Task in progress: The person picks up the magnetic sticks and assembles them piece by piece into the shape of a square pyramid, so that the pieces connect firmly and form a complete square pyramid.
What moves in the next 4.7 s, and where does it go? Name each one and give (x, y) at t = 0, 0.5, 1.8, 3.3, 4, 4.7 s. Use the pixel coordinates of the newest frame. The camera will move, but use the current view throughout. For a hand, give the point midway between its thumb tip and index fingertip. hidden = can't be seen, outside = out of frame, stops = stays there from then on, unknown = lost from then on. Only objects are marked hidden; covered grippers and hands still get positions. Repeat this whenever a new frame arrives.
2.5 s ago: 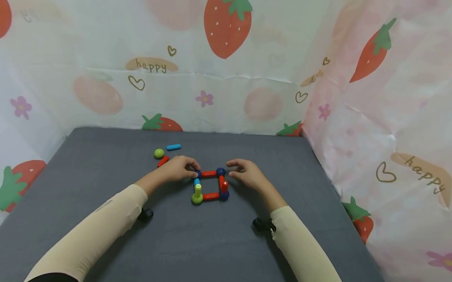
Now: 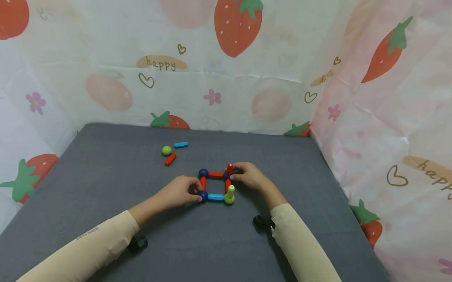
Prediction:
red magnetic stick: (170, 159) (170, 159) (171, 159) (182, 158) (192, 169) (202, 185)
left hand: (201, 192) (196, 183) (172, 160) (182, 160) (192, 170) (202, 183)

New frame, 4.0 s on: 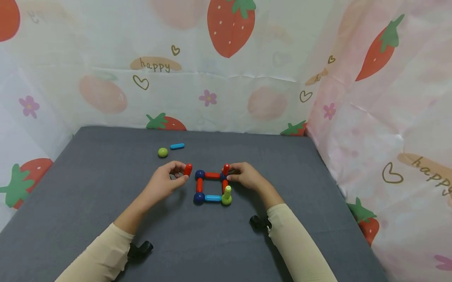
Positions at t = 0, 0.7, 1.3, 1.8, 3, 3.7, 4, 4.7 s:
red magnetic stick: (188, 170) (198, 186) (196, 191) (196, 190) (196, 191) (196, 191) (196, 191) (204, 194)
left hand: (188, 172) (198, 184) (196, 190) (195, 191) (194, 190) (196, 170) (198, 172) (193, 177)
right hand: (222, 172) (221, 173) (218, 173) (220, 173) (223, 193) (220, 196) (220, 196) (223, 186)

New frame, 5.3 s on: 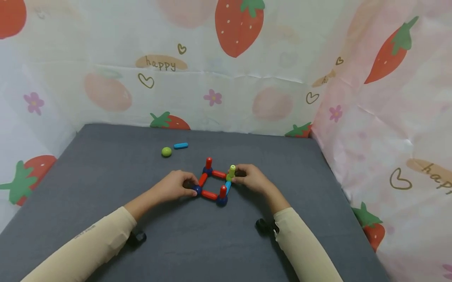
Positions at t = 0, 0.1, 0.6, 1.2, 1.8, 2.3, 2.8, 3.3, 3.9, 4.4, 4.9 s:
blue magnetic stick: (181, 146) (181, 146) (181, 146) (181, 146) (181, 146) (181, 146) (181, 146) (183, 145) (182, 145) (182, 140) (185, 134)
left hand: (198, 187) (198, 188) (202, 191) (201, 189) (197, 169) (188, 145) (184, 140) (185, 142) (184, 145) (184, 141) (186, 135)

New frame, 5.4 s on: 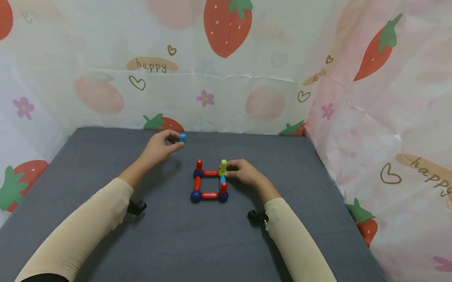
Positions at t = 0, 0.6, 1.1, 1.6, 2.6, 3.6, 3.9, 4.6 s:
magnetic stick and ball frame: (210, 184) (210, 184) (210, 184) (210, 185) (208, 187) (204, 191) stops
red magnetic stick: (224, 188) (224, 188) (224, 188) (224, 188) (224, 188) (219, 194) (216, 192) (212, 190)
blue magnetic stick: (182, 138) (186, 159) (192, 177) (196, 186) (194, 189) (194, 192) (195, 192) (198, 191)
left hand: (183, 142) (187, 162) (194, 178) (196, 186) (193, 189) (193, 192) (194, 191) (197, 191)
right hand: (220, 169) (219, 169) (219, 169) (219, 169) (225, 170) (215, 191) (213, 189) (209, 188)

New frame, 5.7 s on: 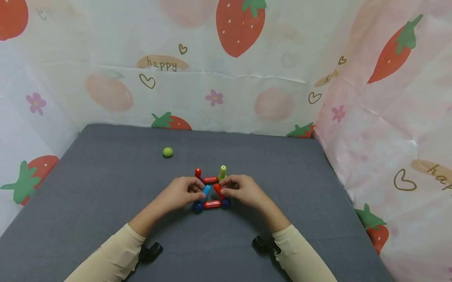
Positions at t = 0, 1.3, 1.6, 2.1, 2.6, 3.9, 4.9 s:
left hand: (204, 189) (199, 172) (200, 172) (205, 177) stops
right hand: (218, 185) (221, 168) (220, 169) (217, 173) (215, 177) (219, 177) (225, 200)

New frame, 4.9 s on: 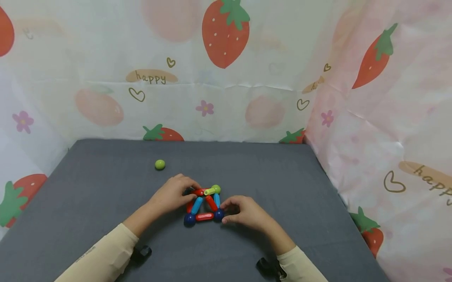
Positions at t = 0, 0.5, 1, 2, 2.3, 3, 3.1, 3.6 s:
green magnetic ball: (160, 164) (160, 164) (160, 164) (160, 164) (160, 163) (161, 158) (162, 157) (177, 161)
left hand: (198, 190) (185, 181) (165, 162) (164, 161) (164, 162) (164, 158) (165, 157) (179, 162)

